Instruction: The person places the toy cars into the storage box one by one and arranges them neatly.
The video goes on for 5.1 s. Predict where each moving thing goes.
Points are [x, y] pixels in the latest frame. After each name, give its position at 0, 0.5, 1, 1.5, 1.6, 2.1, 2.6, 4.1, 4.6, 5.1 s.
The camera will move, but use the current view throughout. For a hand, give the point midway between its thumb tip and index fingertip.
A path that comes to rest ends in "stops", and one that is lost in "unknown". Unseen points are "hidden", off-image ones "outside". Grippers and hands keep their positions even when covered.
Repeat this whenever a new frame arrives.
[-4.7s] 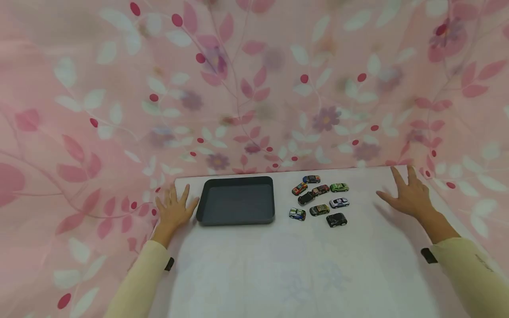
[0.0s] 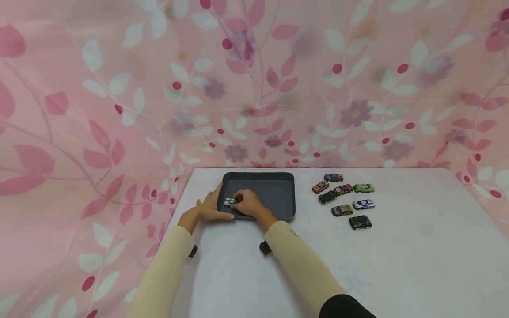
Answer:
right hand: [229, 203] [229, 203] [229, 204] [229, 203] [229, 204] [229, 204] [228, 204] [230, 204] [229, 199] [252, 180]

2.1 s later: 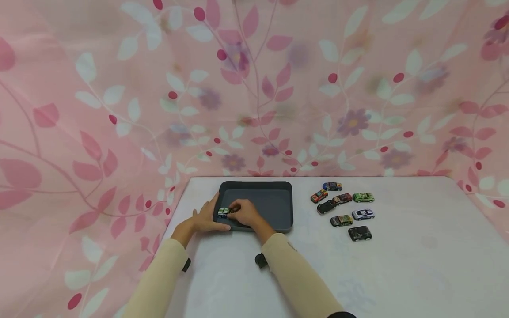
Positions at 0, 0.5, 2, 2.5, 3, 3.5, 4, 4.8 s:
right hand: [225, 213] [225, 214] [226, 213] [226, 209] [249, 189] [275, 189] [300, 188] [327, 195]

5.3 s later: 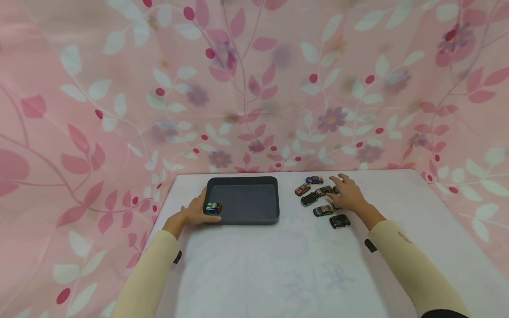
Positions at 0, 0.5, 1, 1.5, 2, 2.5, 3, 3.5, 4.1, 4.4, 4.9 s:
bright green toy car: [342, 189] [341, 189] [346, 186] [349, 186] [347, 186] [345, 178] [306, 172] [264, 176] [240, 189] [230, 194] [223, 196]
right hand: [328, 186] [338, 188] [340, 190] [349, 188] [348, 189] [344, 180] [304, 172] [261, 177] [237, 191] [229, 194] [222, 198]

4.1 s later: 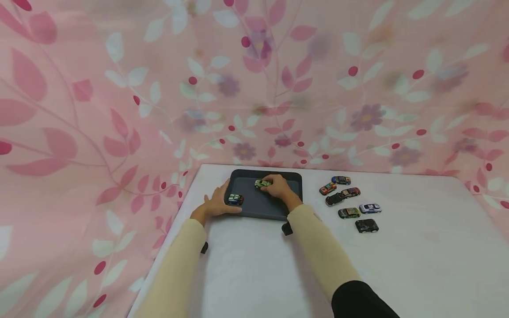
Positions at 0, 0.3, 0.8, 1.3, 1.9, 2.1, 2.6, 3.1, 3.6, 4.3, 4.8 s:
bright green toy car: [263, 184] [254, 188] [245, 189] [241, 189] stops
right hand: [260, 185] [252, 188] [245, 191] [241, 189] [241, 190] [241, 190] [242, 185] [252, 173] [305, 169] [378, 176] [397, 187]

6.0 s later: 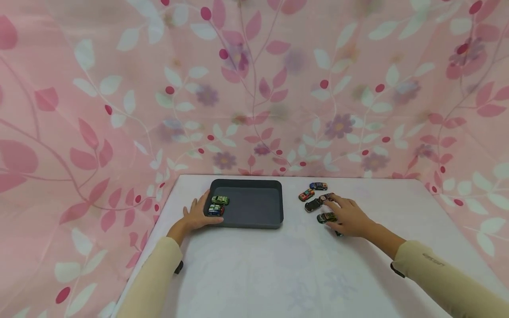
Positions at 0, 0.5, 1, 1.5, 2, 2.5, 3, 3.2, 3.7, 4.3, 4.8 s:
olive green patterned toy car: [327, 217] [323, 217] [311, 221] [308, 223] [308, 224] [298, 190] [258, 183] [246, 188] [243, 193] [238, 193] [228, 191]
right hand: [324, 214] [319, 221] [308, 224] [308, 232] [306, 229] [295, 194] [255, 186] [243, 192] [240, 193] [237, 196] [229, 192]

